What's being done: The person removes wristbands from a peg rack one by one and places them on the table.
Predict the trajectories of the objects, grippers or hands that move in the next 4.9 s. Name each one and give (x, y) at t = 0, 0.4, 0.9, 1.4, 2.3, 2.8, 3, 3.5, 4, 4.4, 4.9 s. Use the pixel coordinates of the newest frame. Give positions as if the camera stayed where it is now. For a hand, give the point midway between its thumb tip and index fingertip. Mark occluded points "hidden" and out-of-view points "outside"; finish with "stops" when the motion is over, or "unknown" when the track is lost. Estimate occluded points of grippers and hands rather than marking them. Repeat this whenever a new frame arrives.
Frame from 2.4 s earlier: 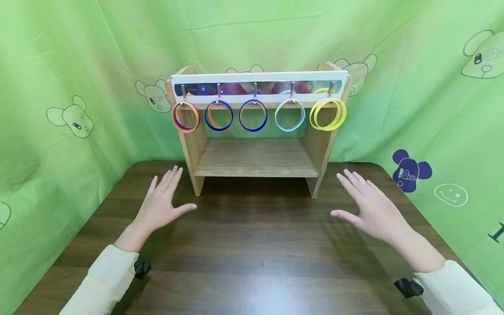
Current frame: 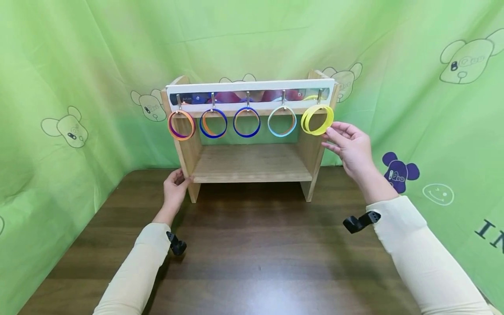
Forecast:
yellow wristband: (319, 120) (319, 120) (321, 121) (324, 121) (318, 120) (301, 133) (290, 144) (264, 174) (246, 194) (234, 204) (223, 216)
right hand: (341, 127) (340, 126) (342, 126) (346, 124) (344, 122) (327, 135) (316, 145) (289, 173) (271, 193) (258, 204) (246, 215)

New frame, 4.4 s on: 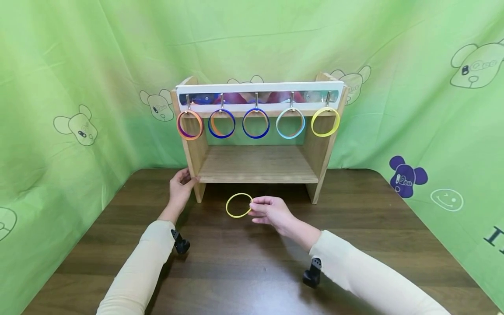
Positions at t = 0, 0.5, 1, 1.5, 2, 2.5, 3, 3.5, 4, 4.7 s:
yellow wristband: (239, 205) (229, 216) (226, 220) stops
right hand: (264, 205) (252, 215) (249, 218) (246, 218) (247, 220) (246, 221) (249, 218) (260, 206) (278, 189) (316, 161)

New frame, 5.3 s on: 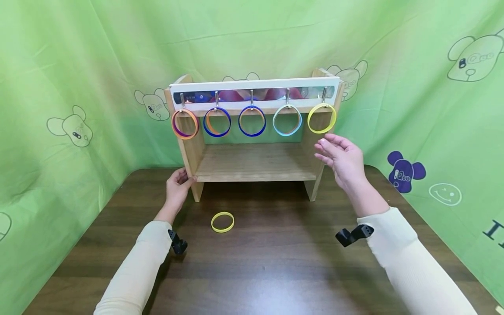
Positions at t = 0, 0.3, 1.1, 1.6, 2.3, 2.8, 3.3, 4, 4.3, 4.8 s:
yellow wristband: (322, 118) (322, 118) (322, 119) (323, 118) (336, 109) (328, 120) (307, 145) (279, 177) (272, 190) (261, 207)
right hand: (335, 139) (338, 133) (339, 126) (343, 125) (355, 119) (349, 128) (330, 152) (303, 181) (296, 193) (284, 208)

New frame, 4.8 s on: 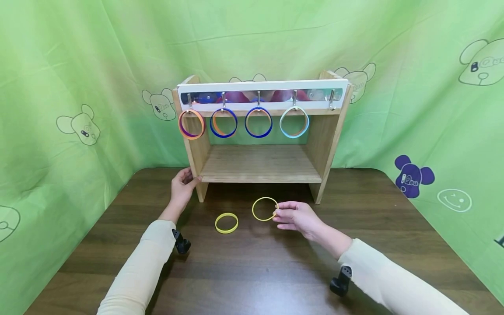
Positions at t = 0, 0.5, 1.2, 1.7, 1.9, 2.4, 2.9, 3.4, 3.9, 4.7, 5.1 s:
yellow wristband: (265, 209) (257, 217) (254, 221) stops
right hand: (289, 211) (282, 216) (277, 220) (277, 220) (277, 220) (280, 217) (288, 199) (301, 172) (320, 145) (318, 133) (317, 131)

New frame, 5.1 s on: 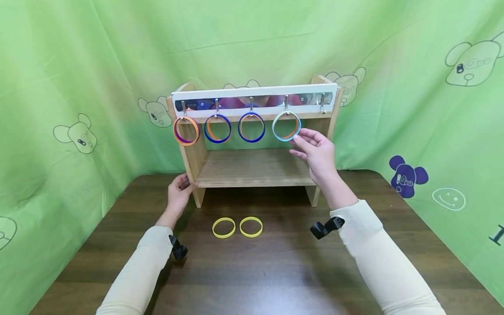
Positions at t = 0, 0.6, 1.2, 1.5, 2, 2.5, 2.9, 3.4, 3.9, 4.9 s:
light blue wristband: (287, 126) (288, 126) (290, 124) (293, 122) (292, 129) (290, 150) (287, 165) (283, 184) (281, 201) (279, 218)
right hand: (309, 134) (310, 135) (313, 129) (316, 126) (317, 133) (315, 152) (311, 167) (308, 185) (307, 200) (304, 217)

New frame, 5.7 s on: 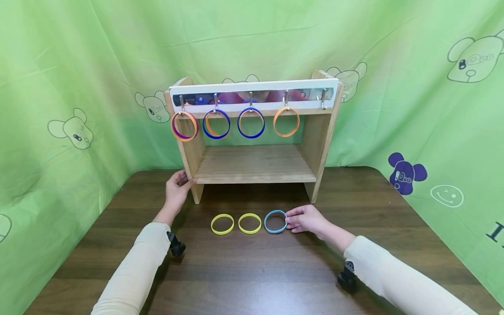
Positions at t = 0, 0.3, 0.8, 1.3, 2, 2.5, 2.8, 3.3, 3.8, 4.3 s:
right hand: (298, 218) (298, 220) (299, 220) (300, 214) (307, 180) (310, 149) (308, 136) (307, 129) (307, 128) (309, 124)

